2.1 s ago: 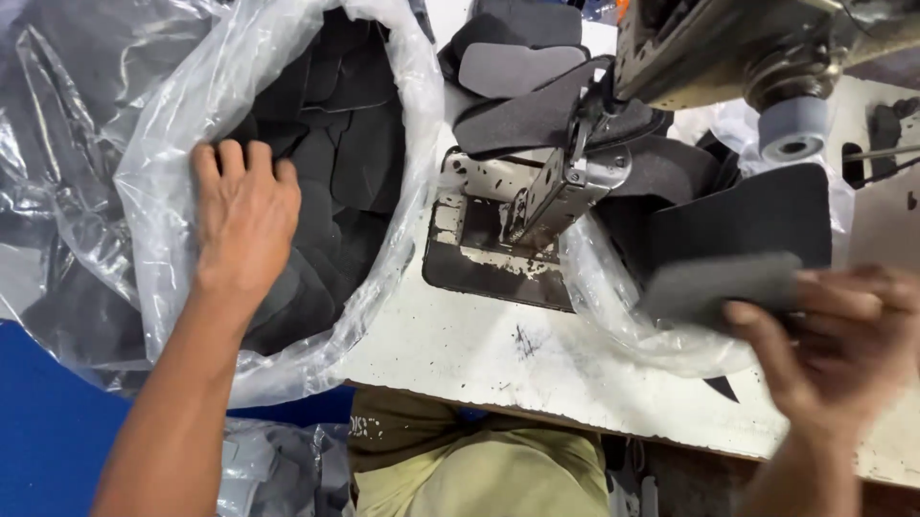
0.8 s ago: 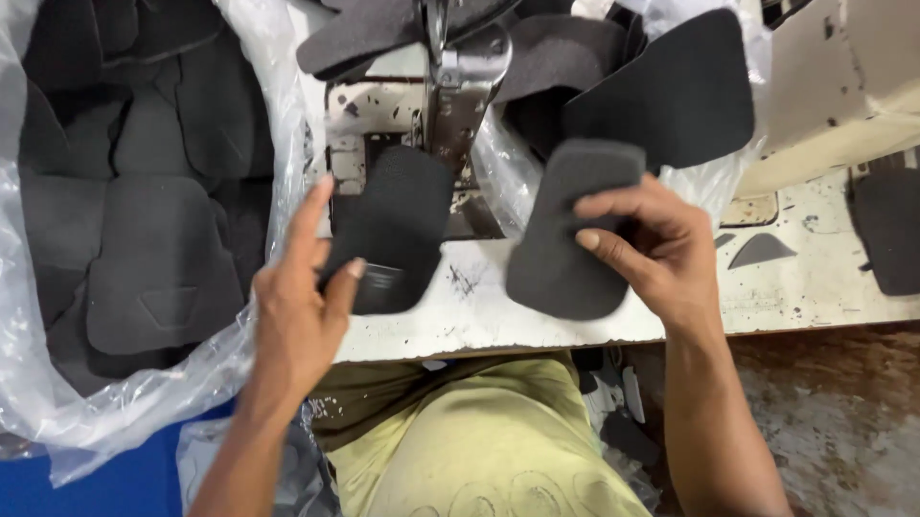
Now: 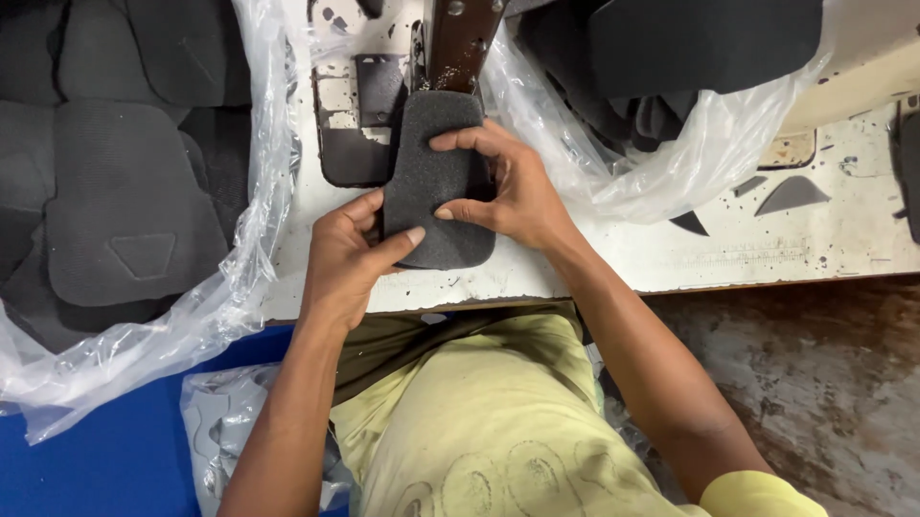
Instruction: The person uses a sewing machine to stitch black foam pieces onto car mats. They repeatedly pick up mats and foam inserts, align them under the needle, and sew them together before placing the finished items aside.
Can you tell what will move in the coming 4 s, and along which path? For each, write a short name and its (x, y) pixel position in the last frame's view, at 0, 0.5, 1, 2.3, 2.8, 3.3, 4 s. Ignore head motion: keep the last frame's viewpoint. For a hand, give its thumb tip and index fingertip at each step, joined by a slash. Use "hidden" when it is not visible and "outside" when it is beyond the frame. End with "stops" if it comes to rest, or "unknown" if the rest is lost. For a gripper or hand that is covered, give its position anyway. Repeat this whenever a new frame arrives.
grey foam pad: (438, 181) (467, 217) (408, 186) outside outside outside outside
black fabric panel: (428, 187) (446, 195) (413, 178) outside outside outside outside
left hand: (416, 234)/(414, 191) (439, 283)/(376, 194) (414, 269)/(417, 187) outside outside (395, 54)/outside outside
right hand: (438, 219)/(430, 148) (489, 173)/(496, 145) (494, 176)/(482, 168) outside unknown

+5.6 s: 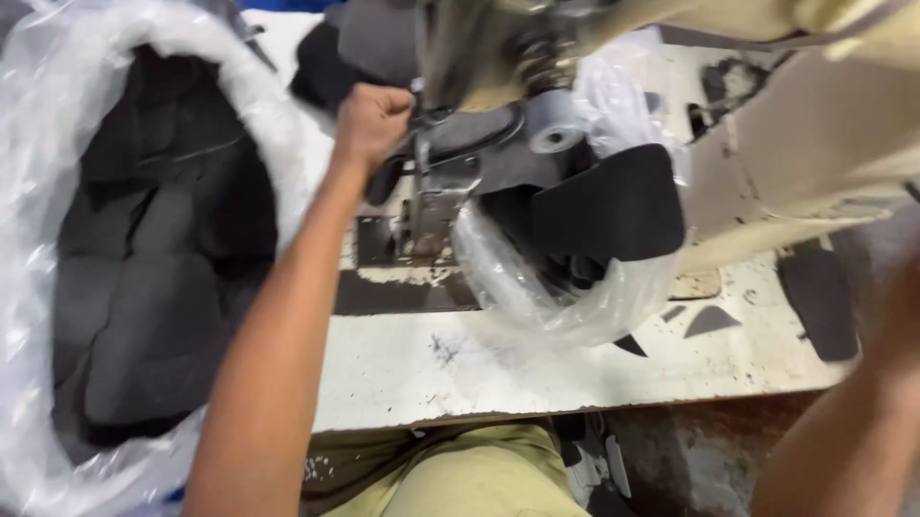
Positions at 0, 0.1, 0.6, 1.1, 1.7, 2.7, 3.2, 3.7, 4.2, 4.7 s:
grey foam pad: (457, 135) (441, 134) (377, 192) (377, 192) (377, 192) (377, 192) (377, 192) (377, 192) hidden hidden
black fabric panel: (457, 142) (441, 143) (381, 200) (381, 200) (381, 200) (381, 200) (381, 200) (381, 200) hidden hidden
dark grey foam pad: (611, 205) (611, 205) (591, 205) (454, 406) (512, 379) (412, 335) (419, 375) (374, 293) (371, 212) (340, 153)
black fabric panel: (155, 342) (155, 342) (173, 363) (382, 333) (430, 349) (409, 342) (419, 381) (377, 300) (373, 214) (343, 152)
left hand: (407, 103)/(400, 109) (390, 131)/(382, 138) (197, 390)/(111, 371) (338, 388)/(330, 383) (406, 386)/(403, 372) (404, 387)/(397, 342) (410, 430)/(421, 362) (405, 356)/(390, 283) (372, 279)/(369, 179) (307, 226)/(352, 157)

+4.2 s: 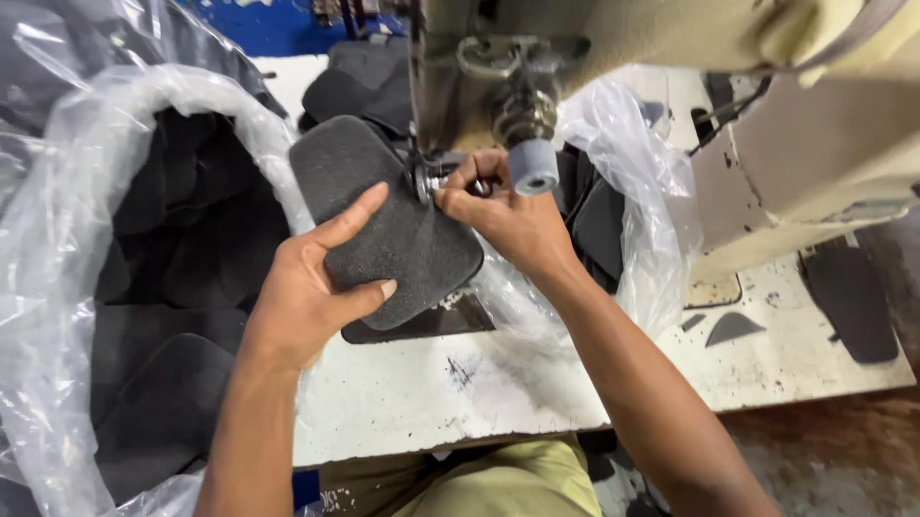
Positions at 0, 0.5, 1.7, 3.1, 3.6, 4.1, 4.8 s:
dark grey foam pad: (385, 223) (354, 161) (326, 202) (372, 217) (395, 187) (385, 194) (365, 194)
black fabric panel: (388, 225) (356, 164) (321, 208) (370, 222) (396, 191) (388, 200) (373, 204)
stack of dark foam pads: (589, 215) (589, 215) (589, 215) (589, 215) (589, 215) (589, 215) (558, 232)
grey metal machine lever: hidden hidden hidden (872, 235) outside stops
left hand: (389, 291)/(383, 191) (324, 240)/(365, 169) (400, 247)/(344, 176) (398, 262)/(368, 223) (338, 171)/(360, 185) (338, 133)/(332, 108) (535, 327)/(530, 287)
right hand: (445, 197)/(456, 194) (871, 236)/(860, 244) (885, 232)/(866, 222) (886, 248)/(897, 213) unknown

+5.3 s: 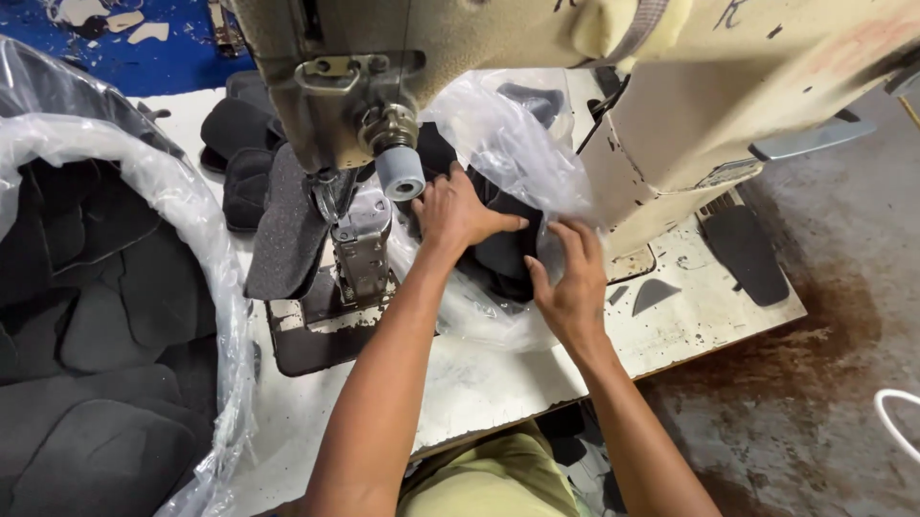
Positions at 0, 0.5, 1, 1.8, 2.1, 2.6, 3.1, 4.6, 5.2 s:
stack of dark foam pads: (496, 237) (484, 225) (477, 259) (483, 251) (474, 250) (465, 241) (467, 243) (469, 261) (494, 244)
small clear plastic bag: (510, 215) (505, 211) (494, 217) (458, 246) stops
left hand: (526, 223)/(451, 168) (498, 241)/(437, 192) (494, 287)/(426, 246) (485, 273)/(426, 234) (483, 270)/(424, 226) (478, 270)/(425, 222) (475, 269)/(424, 224) (475, 270)/(424, 225) (471, 262)/(418, 231)
right hand: (532, 254)/(551, 223) (547, 237)/(555, 211) (518, 199)/(500, 170) (500, 190)/(485, 156) (491, 181)/(485, 177) (458, 180)/(466, 164) (453, 164)/(464, 141) (467, 175)/(467, 148) (535, 237)/(556, 210)

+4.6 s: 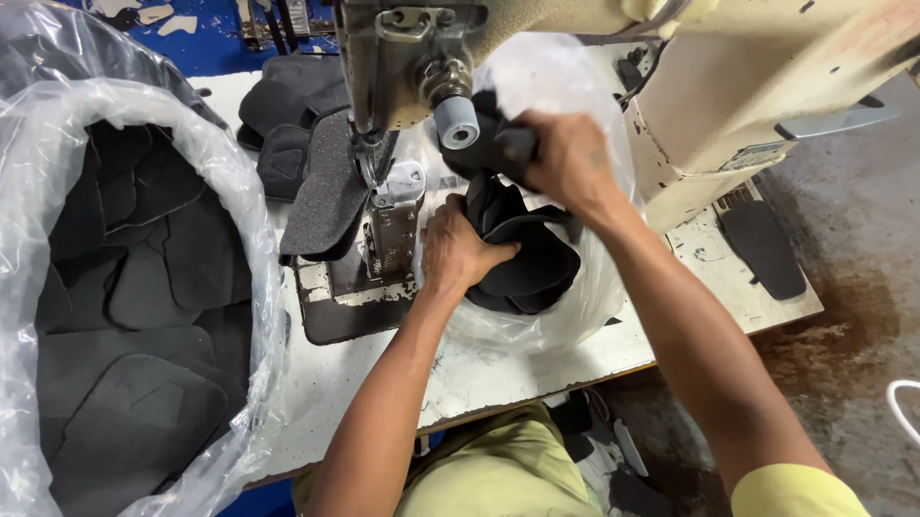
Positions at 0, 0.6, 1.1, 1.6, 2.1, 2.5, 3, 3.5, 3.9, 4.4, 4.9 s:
stack of dark foam pads: (515, 237) (545, 220) (548, 228) (547, 242) (543, 243) (535, 240) (542, 248) (586, 200) (535, 319) (537, 235) (539, 209)
small clear plastic bag: (532, 201) (532, 201) (532, 201) (532, 201) (532, 201) (532, 201) (532, 201) (521, 200) (494, 118) (495, 108) hidden
left hand: (513, 249)/(462, 204) (508, 242)/(454, 211) (534, 261)/(511, 200) (520, 258)/(468, 202) (509, 246)/(462, 203) (530, 243)/(506, 199) (534, 259)/(467, 191) (540, 198)/(534, 160) (510, 335)/(486, 301) (533, 256)/(463, 218) (538, 235)/(462, 181)
right hand: (513, 151)/(514, 124) (585, 212)/(604, 186) (545, 248)/(560, 221) (574, 182)/(577, 128) (582, 242)/(581, 230) (559, 251)/(568, 235) (595, 274)/(621, 250) (519, 307)/(529, 265) (513, 184)/(526, 173) (509, 118)/(495, 107) (503, 56)/(486, 37)

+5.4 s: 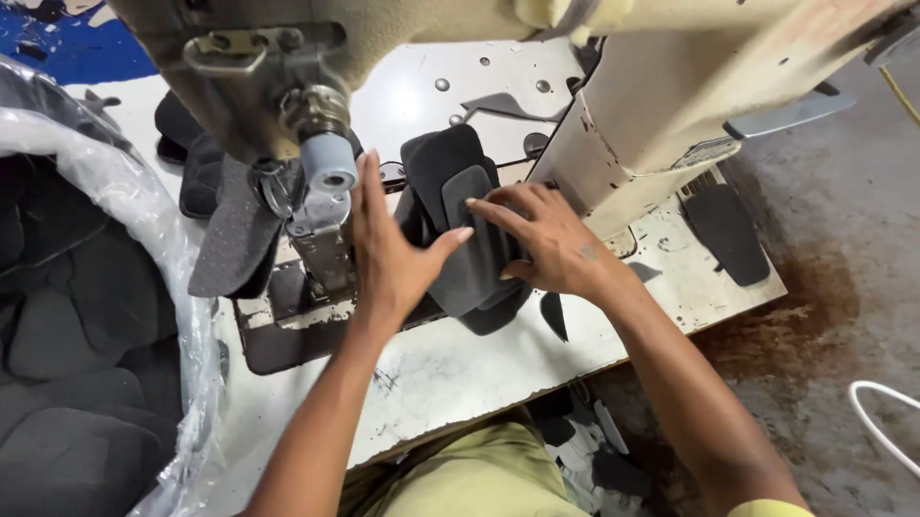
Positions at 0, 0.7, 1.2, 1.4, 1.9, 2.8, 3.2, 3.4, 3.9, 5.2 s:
grey foam pad: hidden hidden (507, 234) (464, 271) (351, 408) (377, 343) (355, 355) (358, 352) (392, 399) (272, 260)
black fabric panel: hidden hidden hidden (98, 352) (271, 349) (334, 361) (352, 357) (354, 357) (383, 394) (276, 264)
stack of dark foam pads: (463, 227) (489, 219) (410, 265) stops
left hand: (464, 234)/(380, 161) (497, 274)/(489, 212) (127, 433)/(86, 422) (162, 331)/(95, 347) (284, 435)/(279, 428) (356, 407)/(347, 377) (313, 380)/(342, 373) (352, 396)/(344, 367) (386, 455)/(303, 408) (296, 321)/(249, 222)
right hand: (510, 276)/(467, 201) (534, 272)/(502, 213) (519, 228)/(509, 203) (492, 269)/(468, 266) (343, 407)/(357, 388) (394, 375)/(382, 346) (368, 384)/(349, 345) (371, 384)/(351, 347) (392, 356)/(399, 338) (313, 214)/(324, 213)

